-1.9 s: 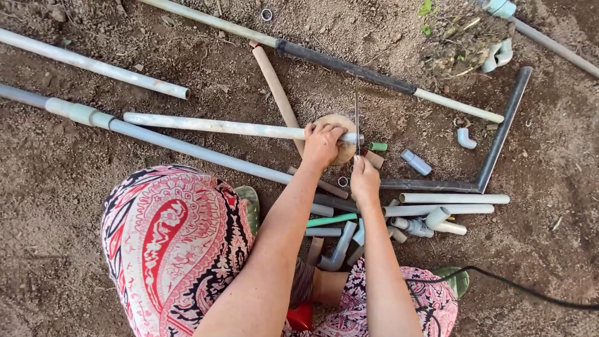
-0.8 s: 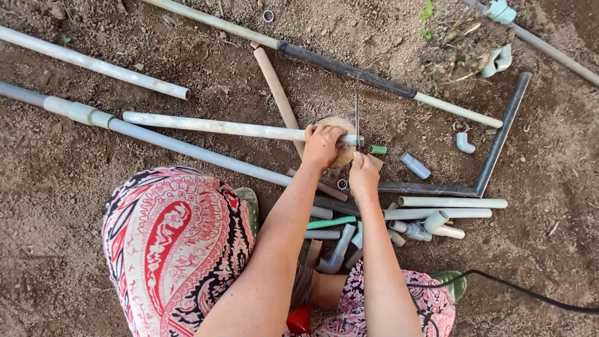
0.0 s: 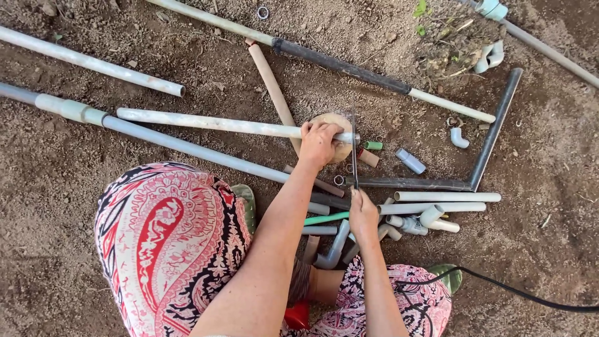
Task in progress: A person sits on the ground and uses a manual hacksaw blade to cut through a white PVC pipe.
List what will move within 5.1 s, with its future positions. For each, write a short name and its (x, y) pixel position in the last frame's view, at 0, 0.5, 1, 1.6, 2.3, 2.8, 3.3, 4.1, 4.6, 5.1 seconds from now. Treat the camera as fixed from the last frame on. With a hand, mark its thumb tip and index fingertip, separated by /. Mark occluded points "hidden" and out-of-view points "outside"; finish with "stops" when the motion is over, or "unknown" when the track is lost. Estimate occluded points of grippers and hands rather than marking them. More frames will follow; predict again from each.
hacksaw blade with black handle: (355, 159) (354, 134) (352, 157) (352, 140) (353, 131) (359, 144) (359, 144) (341, 147) (356, 167) (349, 163)
white PVC pipe: (239, 126) (241, 129) (235, 128) (237, 128) (238, 130) (245, 137) (247, 138) (246, 139) (236, 133) (235, 132)
left hand: (340, 144)/(340, 132) (339, 145)/(340, 133) (338, 145)/(338, 132) (337, 146)/(337, 133) (337, 146)/(337, 133) (333, 142)/(334, 129) (335, 150)/(335, 138) (331, 152)/(331, 140) (333, 147)/(330, 136) (332, 147)/(331, 135)
right hand: (356, 191)/(356, 188) (352, 160)/(355, 160) (352, 189)/(353, 187) (351, 174)/(353, 174) (348, 168)/(353, 164) unknown

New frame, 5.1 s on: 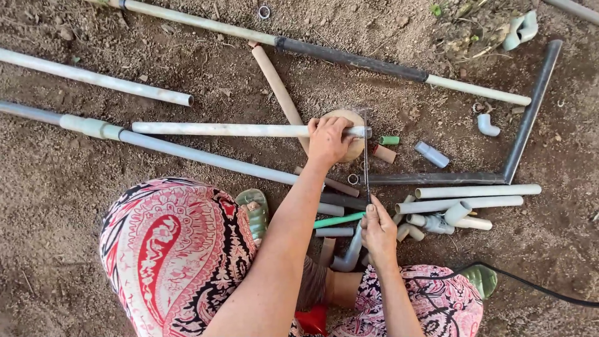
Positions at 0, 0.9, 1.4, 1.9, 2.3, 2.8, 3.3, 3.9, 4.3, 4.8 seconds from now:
hacksaw blade with black handle: (367, 157) (365, 135) (367, 152) (367, 131) (366, 158) (366, 130) (365, 160) (367, 153) (368, 141) (368, 156)
right hand: (372, 206)/(372, 196) (370, 160)/(370, 154) (374, 197)/(373, 187) (367, 161)/(369, 154) (371, 205)/(372, 193) (366, 160)/(369, 151) (367, 204)/(369, 192) (367, 183)/(370, 172) (365, 172)/(369, 163) (368, 188)/(371, 178)

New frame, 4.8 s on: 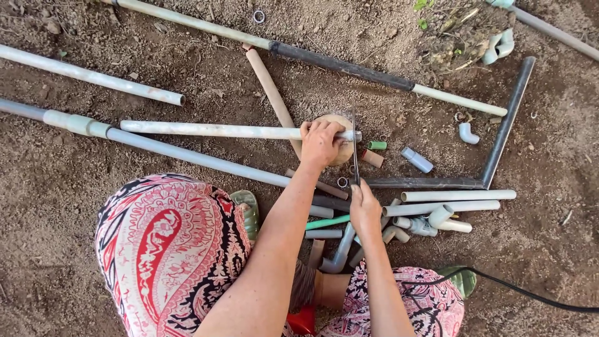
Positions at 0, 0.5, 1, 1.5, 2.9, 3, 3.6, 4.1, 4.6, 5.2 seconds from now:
hacksaw blade with black handle: (356, 155) (355, 134) (354, 152) (354, 135) (354, 146) (354, 151) (355, 147) (354, 140) (354, 156) (354, 138)
right hand: (355, 186)/(358, 177) (351, 160)/(356, 153) (353, 189)/(356, 180) (352, 164)/(356, 156) (350, 177)/(356, 170) (351, 188)/(357, 180) (351, 176)/(356, 168) (347, 176)/(353, 169) (360, 191)/(358, 186) (352, 167)/(354, 163)

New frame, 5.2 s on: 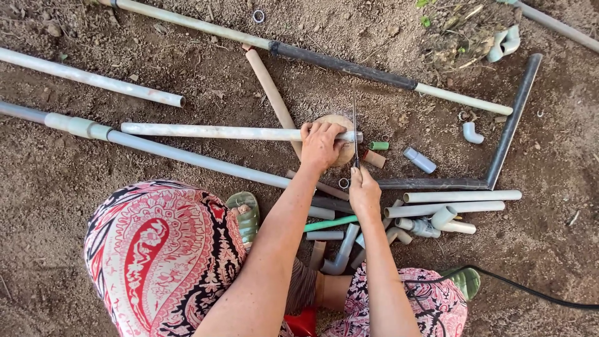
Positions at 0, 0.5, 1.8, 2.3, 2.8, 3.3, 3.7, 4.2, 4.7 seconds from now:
hacksaw blade with black handle: (356, 139) (355, 156) (353, 152) (354, 160) (353, 135) (355, 162) (353, 131) (354, 163) (353, 135)
right hand: (353, 169)/(356, 164) (356, 194)/(357, 186) (349, 187)/(354, 181) (353, 196)/(355, 190) (349, 164)/(353, 161) (353, 199)/(356, 192) (350, 161)/(353, 159) (354, 199)/(355, 192) (350, 165)/(353, 162)

